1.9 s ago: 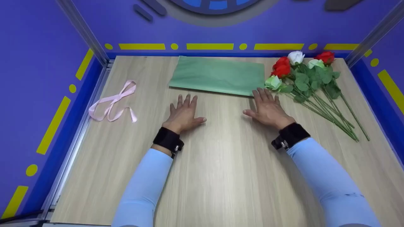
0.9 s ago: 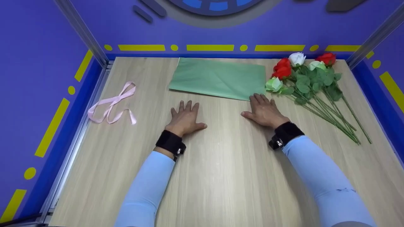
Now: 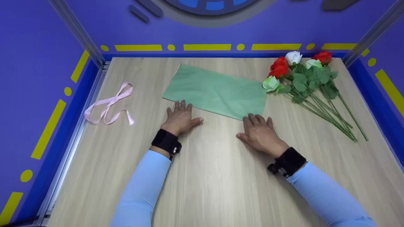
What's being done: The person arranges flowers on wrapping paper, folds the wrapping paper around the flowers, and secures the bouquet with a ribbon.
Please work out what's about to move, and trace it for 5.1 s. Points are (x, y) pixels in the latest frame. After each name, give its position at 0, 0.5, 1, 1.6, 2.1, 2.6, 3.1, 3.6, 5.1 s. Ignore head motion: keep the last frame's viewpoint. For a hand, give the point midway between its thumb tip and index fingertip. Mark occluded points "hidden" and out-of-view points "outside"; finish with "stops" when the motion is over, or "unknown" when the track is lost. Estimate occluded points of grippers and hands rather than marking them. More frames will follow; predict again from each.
green and cream wrapping paper: (216, 91) (217, 103) (221, 113) (221, 114) (220, 114) (226, 116) (227, 116) (229, 106) (208, 122)
right hand: (244, 127) (242, 138) (269, 118) (264, 126) (258, 121) (265, 116) (271, 116) (266, 107) (257, 130)

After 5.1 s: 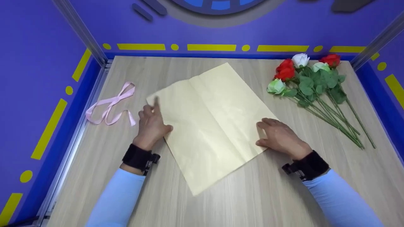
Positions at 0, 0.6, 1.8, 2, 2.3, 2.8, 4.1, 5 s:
green and cream wrapping paper: (211, 125) (227, 124) (232, 128) (233, 131) stops
left hand: (169, 116) (197, 125) unknown
right hand: (261, 134) (268, 129) (272, 131) (272, 131) (273, 131) (274, 130) (334, 129) (325, 116)

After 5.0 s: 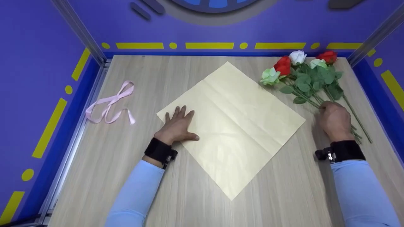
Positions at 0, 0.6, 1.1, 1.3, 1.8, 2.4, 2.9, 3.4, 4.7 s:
pale green rose: (270, 76) (245, 57) (227, 59) (224, 59) (229, 61) (224, 61) stops
right hand: (322, 112) (249, 102) (227, 106) (227, 107) (229, 115) (227, 118) (227, 118) (227, 118) (266, 107)

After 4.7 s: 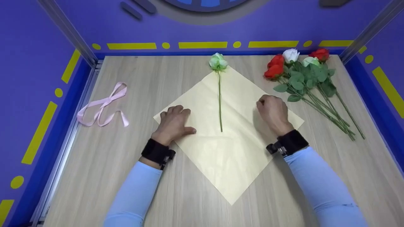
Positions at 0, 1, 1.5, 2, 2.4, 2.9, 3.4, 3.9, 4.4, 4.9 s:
red rose: (273, 72) (273, 72) (267, 61) (264, 39) (240, 50) (231, 57) stops
right hand: (261, 106) (316, 111) (304, 99) (261, 89) (232, 95) (226, 99) (227, 107) (226, 107) (237, 102) (289, 98)

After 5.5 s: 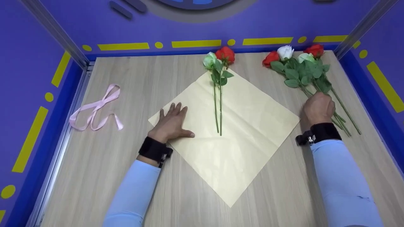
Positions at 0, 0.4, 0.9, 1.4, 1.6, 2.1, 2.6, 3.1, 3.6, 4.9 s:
white rose: (285, 52) (285, 52) (278, 39) (261, 38) (244, 48) (239, 53) stops
right hand: (315, 105) (318, 106) (308, 100) (255, 94) (241, 98) (229, 105) (226, 108) (226, 108) (230, 104) (316, 104)

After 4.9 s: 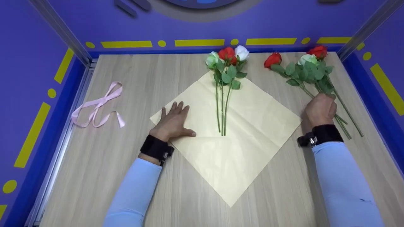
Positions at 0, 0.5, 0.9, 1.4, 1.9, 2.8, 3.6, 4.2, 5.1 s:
red rose: (273, 60) (272, 61) (267, 55) (256, 22) (257, 38) (221, 46) stops
right hand: (318, 106) (320, 108) (315, 104) (288, 89) (247, 98) (231, 106) (228, 110) (229, 110) (267, 100)

